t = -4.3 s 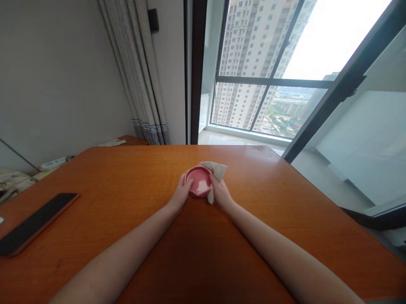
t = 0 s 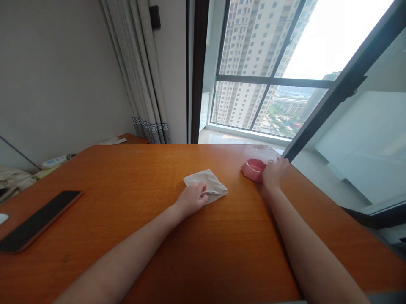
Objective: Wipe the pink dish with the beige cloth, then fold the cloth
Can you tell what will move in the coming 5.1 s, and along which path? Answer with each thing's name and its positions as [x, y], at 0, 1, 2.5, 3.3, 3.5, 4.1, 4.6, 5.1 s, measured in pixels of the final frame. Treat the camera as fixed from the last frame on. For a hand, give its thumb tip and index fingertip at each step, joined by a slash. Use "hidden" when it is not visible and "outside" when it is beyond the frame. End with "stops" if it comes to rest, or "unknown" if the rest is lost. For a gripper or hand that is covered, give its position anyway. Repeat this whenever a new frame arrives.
beige cloth: [206, 184] [199, 174] stops
left hand: [205, 196]/[204, 194] [171, 174]/[168, 177] [169, 172]/[168, 173] [169, 171]/[168, 174] [169, 171]/[167, 173] [168, 173]/[167, 174] [193, 183]/[195, 175] [174, 176]/[170, 178]
right hand: [272, 161]/[272, 155] [222, 181]/[225, 171] [223, 182]/[224, 178] [223, 182]/[223, 175] [224, 181]/[219, 178] [225, 183]/[222, 184] [207, 187]/[210, 175] [212, 181]/[218, 172]

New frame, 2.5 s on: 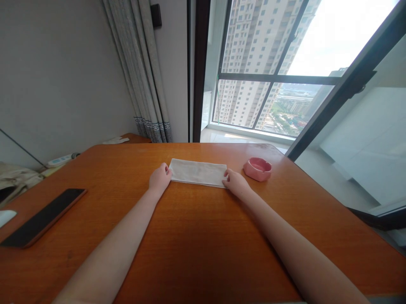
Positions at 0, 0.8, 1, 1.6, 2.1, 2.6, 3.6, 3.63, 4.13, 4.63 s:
beige cloth: [199, 173] [199, 173] [199, 173] [198, 174] [198, 173] [200, 173] [196, 178] [197, 178] [237, 193] [246, 195]
left hand: [170, 170]/[169, 172] [170, 170]/[169, 172] [170, 170]/[168, 172] [169, 172]/[168, 172] [194, 182]/[195, 174] [174, 175]/[171, 177] [205, 190]/[208, 182] [203, 187]/[207, 179] [196, 180]/[199, 180] [200, 187]/[202, 188]
right hand: [225, 181]/[225, 177] [224, 181]/[224, 174] [225, 180]/[220, 176] [226, 182]/[223, 182] [207, 186]/[211, 174] [213, 180]/[219, 171] [213, 176]/[211, 168] [211, 178]/[208, 171] [238, 205]/[235, 185] unknown

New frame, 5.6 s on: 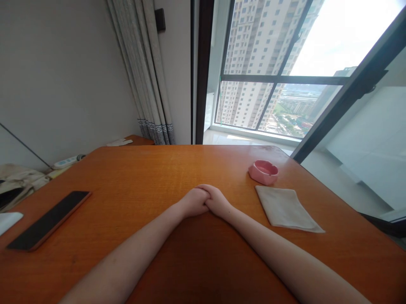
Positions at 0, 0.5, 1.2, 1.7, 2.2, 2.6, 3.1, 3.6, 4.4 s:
pink faceted dish: [263, 172] [263, 172] [262, 171] [229, 169] [178, 173] [133, 168] [136, 171] stops
beige cloth: [285, 209] [285, 209] [285, 209] [285, 209] [285, 209] [287, 210] [261, 212] [224, 222] [118, 209]
left hand: [209, 205]/[212, 204] [208, 206]/[212, 204] [208, 192]/[211, 185] [208, 190]/[213, 177] [179, 186]/[174, 187] [140, 174]/[137, 171] [144, 176]/[140, 172] [218, 230]/[221, 209] [114, 212]/[116, 202]
right hand: [207, 201]/[194, 191] [207, 201]/[194, 191] [260, 175]/[265, 177] [229, 183]/[232, 183] [226, 189]/[221, 181] [265, 185]/[261, 182] [244, 191]/[245, 194] [229, 183]/[229, 177] [223, 195]/[218, 194]

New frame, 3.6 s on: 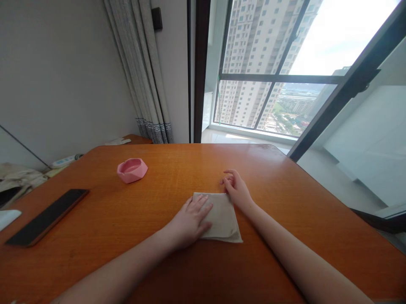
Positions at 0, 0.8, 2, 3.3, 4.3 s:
pink faceted dish: [133, 170] [133, 170] [133, 170] [133, 170] [195, 178]
beige cloth: [215, 216] [113, 205] [107, 206] stops
left hand: [211, 224]/[214, 204] [110, 209]/[112, 199] [203, 190]/[208, 185] [173, 166]/[172, 160] [205, 190]/[202, 186]
right hand: [223, 179]/[223, 174] [217, 191]/[212, 190] [204, 185]/[197, 181] [206, 182]/[200, 176] [205, 171]/[200, 171]

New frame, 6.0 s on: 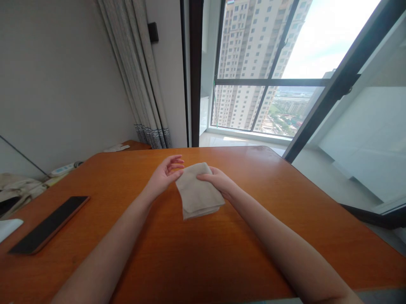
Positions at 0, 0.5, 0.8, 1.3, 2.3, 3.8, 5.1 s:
pink faceted dish: [193, 181] [190, 180] [190, 180] [183, 181] [184, 175] stops
beige cloth: [199, 191] [197, 183] [198, 186] [193, 189] [191, 189] [191, 193] [191, 198]
left hand: [182, 173]/[182, 159] [186, 181]/[188, 174] [186, 181]/[180, 171] [179, 180]/[181, 169] [182, 180]/[180, 172] [183, 177]/[180, 169] [184, 181]/[173, 169]
right hand: [197, 173]/[194, 171] [192, 198]/[191, 187] [193, 193]/[192, 192] [190, 194]/[185, 195] [190, 192]/[185, 188] [191, 193]/[189, 192] [191, 193]/[190, 193]

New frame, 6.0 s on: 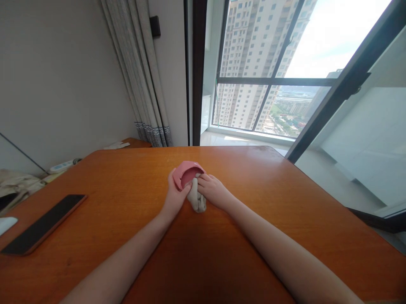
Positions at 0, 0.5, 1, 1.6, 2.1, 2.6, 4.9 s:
beige cloth: [197, 195] [194, 196] [192, 198] [196, 181] [183, 192] [185, 190] [183, 195]
right hand: [195, 192]/[194, 191] [195, 192]/[194, 192] [194, 195]/[194, 194] [204, 184]/[196, 170] [189, 194]/[186, 189] [190, 193]/[185, 184] [186, 199]/[183, 192]

